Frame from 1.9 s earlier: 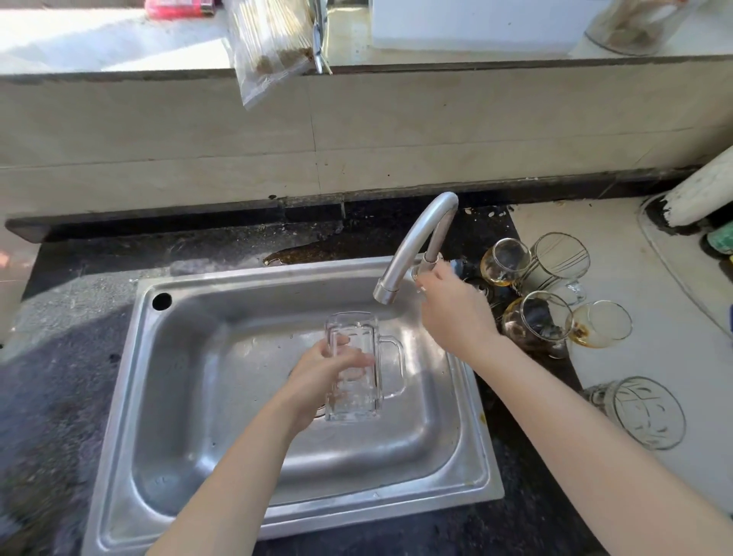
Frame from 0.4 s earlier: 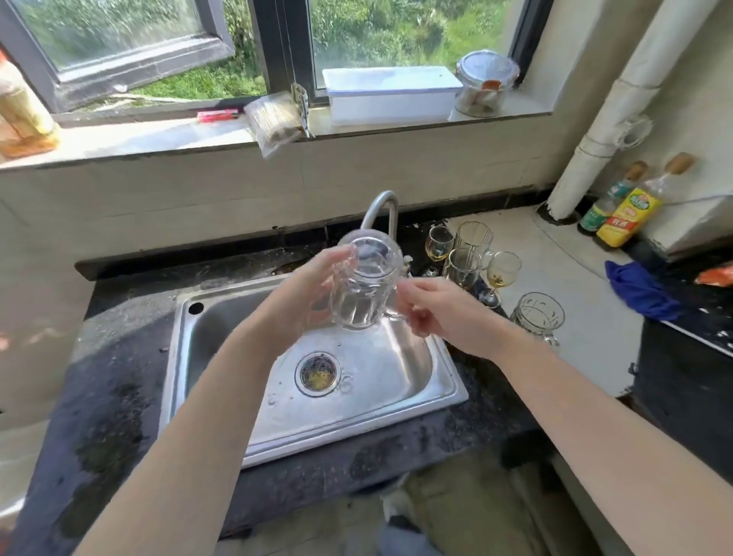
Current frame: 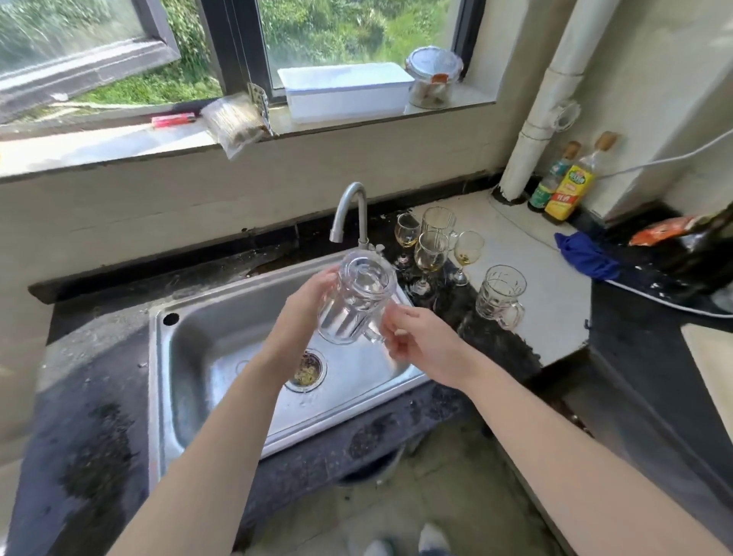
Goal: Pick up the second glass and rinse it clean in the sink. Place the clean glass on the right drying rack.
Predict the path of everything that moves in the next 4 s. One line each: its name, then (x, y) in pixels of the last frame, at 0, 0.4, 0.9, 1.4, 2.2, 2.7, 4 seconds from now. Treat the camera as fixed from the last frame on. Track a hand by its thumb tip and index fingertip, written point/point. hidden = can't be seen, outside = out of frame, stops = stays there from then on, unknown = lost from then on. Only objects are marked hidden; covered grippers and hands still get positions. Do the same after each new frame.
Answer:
clear glass mug: (356, 297) (468, 318) outside outside outside outside outside
left hand: (337, 276)/(353, 269) (436, 298)/(452, 299) outside outside outside outside outside
right hand: (383, 305)/(394, 334) (486, 329)/(498, 366) outside outside outside outside outside

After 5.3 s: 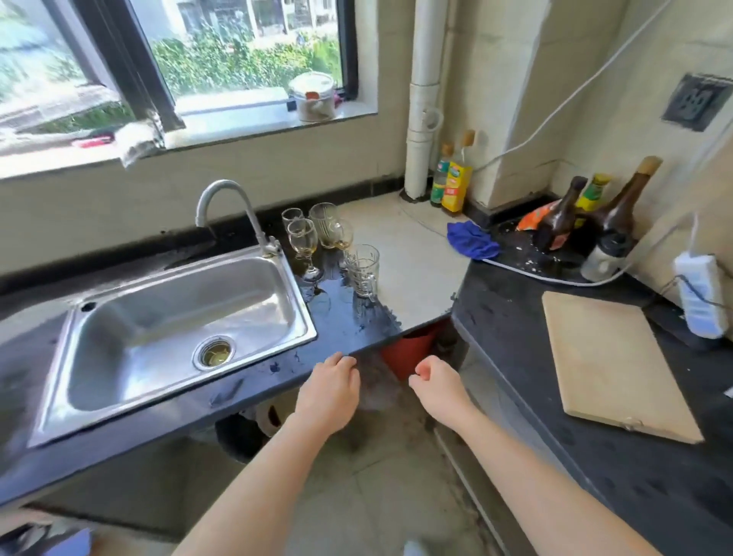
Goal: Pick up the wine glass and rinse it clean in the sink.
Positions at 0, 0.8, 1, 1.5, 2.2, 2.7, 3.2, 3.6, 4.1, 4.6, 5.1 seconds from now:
stemmed wine glass: (304, 242) (283, 211) (276, 210) (199, 230) (188, 239) (188, 238) (187, 242) (182, 235) (180, 241) (172, 224) (166, 218)
metal faucet handle: (273, 245) (273, 245) (273, 245) (273, 245) (267, 246) (264, 243) (253, 237) stops
left hand: (354, 365)/(355, 358) (301, 259)/(290, 235) (295, 258)/(289, 233) (242, 276)/(231, 259) (228, 285)/(216, 269) (227, 285)/(214, 268) (226, 287)/(214, 272) (227, 287)/(219, 272) (221, 294)/(221, 292) (197, 258)/(218, 275) (188, 258)/(213, 278)
right hand: (412, 375)/(415, 370) (304, 221)/(311, 233) (311, 229)/(310, 239) (242, 246)/(251, 260) (273, 243)/(274, 240) (271, 244)/(268, 245) (251, 238)/(255, 239) (216, 257)/(211, 260) (208, 256)/(219, 269) (200, 241)/(210, 248) (194, 240)/(201, 240)

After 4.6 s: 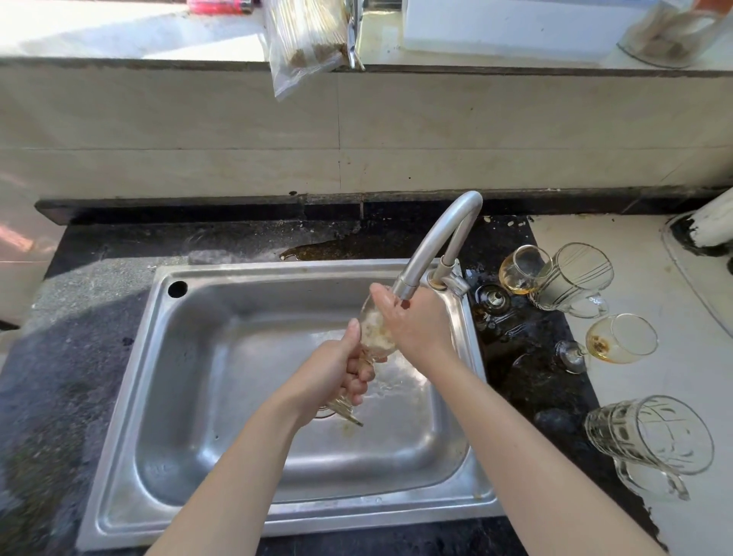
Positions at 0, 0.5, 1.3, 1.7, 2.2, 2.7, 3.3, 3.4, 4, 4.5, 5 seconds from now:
stemmed wine glass: (376, 332) (370, 326) (395, 324) (412, 339) (417, 340) (392, 321) (375, 324) (379, 329) (387, 323) (388, 329) (406, 328)
left hand: (362, 318)/(388, 361) (348, 314)/(377, 361) (382, 341)/(379, 360) (391, 290)/(403, 307) (404, 291)/(393, 307) (371, 344)/(377, 362) (361, 346)/(359, 347) (356, 353)/(367, 355) (371, 354)/(363, 362) (374, 316)/(378, 326) (409, 284)/(414, 296)
right hand: (373, 284)/(393, 316) (366, 285)/(390, 313) (389, 289)/(388, 296) (414, 319)/(398, 338) (417, 309)/(407, 320) (401, 285)/(391, 293) (356, 297)/(362, 325) (355, 296)/(358, 330) (389, 277)/(393, 309) (405, 295)/(400, 309) (419, 314)/(410, 324)

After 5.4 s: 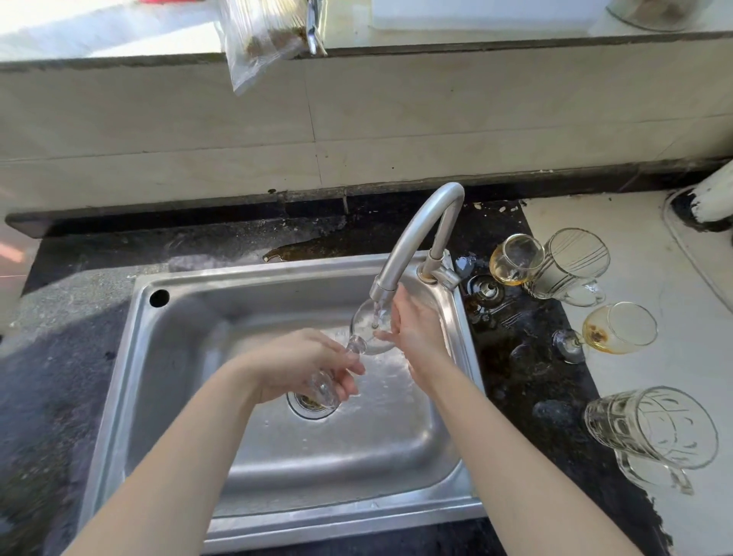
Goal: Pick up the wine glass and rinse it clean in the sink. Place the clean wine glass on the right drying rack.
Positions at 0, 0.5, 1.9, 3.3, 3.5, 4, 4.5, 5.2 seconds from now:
stemmed wine glass: (369, 329) (373, 337) (388, 402) outside hidden hidden hidden hidden
left hand: (357, 366)/(358, 379) (353, 376)/(350, 387) (382, 345)/(384, 368) outside outside unknown
right hand: (396, 286)/(377, 303) (446, 293)/(449, 272) (374, 426)/(364, 359) outside unknown

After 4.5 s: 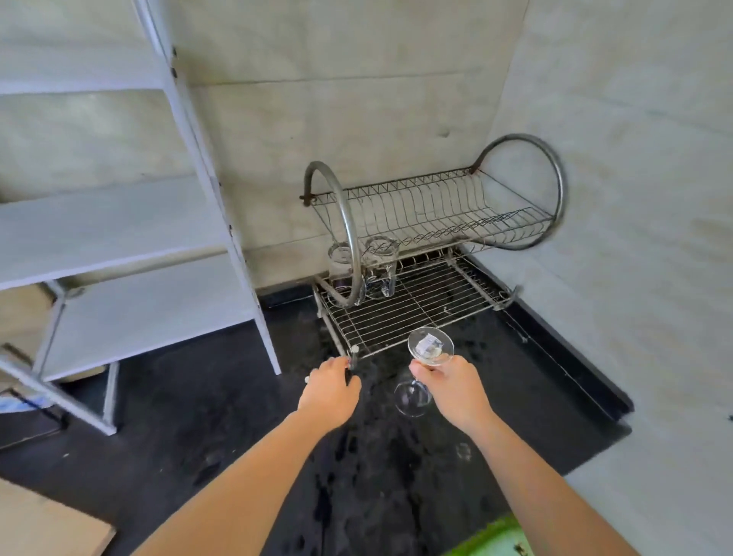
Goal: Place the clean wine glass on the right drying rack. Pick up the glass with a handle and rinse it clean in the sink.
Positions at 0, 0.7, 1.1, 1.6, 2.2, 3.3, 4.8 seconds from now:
stemmed wine glass: (417, 386) (371, 300) (368, 302) (369, 303) (366, 315) hidden hidden
left hand: (356, 372)/(348, 355) (358, 344)/(356, 340) (358, 345)/(356, 342) (356, 341)/(354, 341) (188, 468)/(196, 447) unknown
right hand: (413, 366)/(422, 387) (363, 297)/(363, 312) (363, 298)/(363, 308) (362, 306)/(369, 309) (258, 422)/(260, 411) unknown

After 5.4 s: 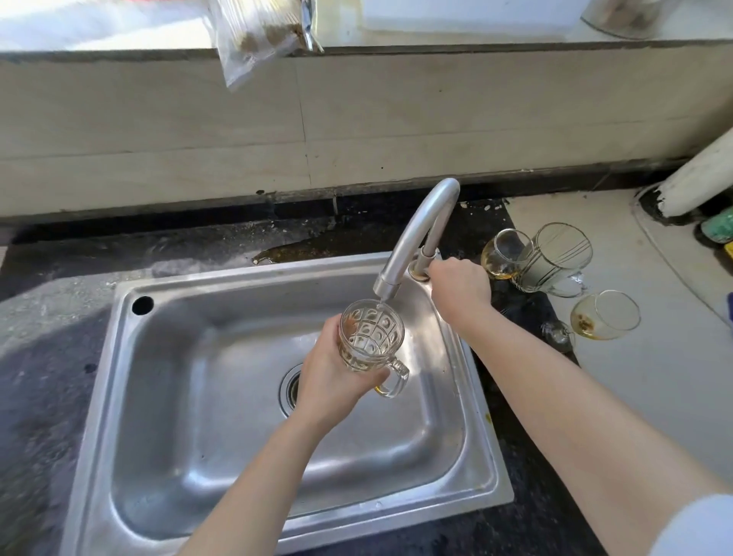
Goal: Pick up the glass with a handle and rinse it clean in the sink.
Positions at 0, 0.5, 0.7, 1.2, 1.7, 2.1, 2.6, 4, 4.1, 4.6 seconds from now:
patterned glass mug: (370, 337) (370, 337) (367, 337) (368, 345) (355, 348) (355, 345) (352, 339) (362, 342) (365, 338) (370, 333)
left hand: (388, 373)/(362, 324) (389, 373)/(361, 326) (381, 375)/(359, 325) (378, 380)/(368, 326) (371, 390)/(354, 345) (370, 385)/(355, 344) (374, 379)/(354, 341) (369, 375)/(356, 321) (383, 381)/(371, 312) (340, 307)/(365, 330)
right hand: (448, 275)/(438, 268) (447, 285)/(438, 270) (402, 290)/(410, 300) (392, 325)/(396, 345) (386, 335)/(389, 351) (390, 340)/(388, 353) (376, 321)/(383, 331) (374, 341)/(369, 339) (382, 322)/(370, 325) (393, 303)/(387, 313)

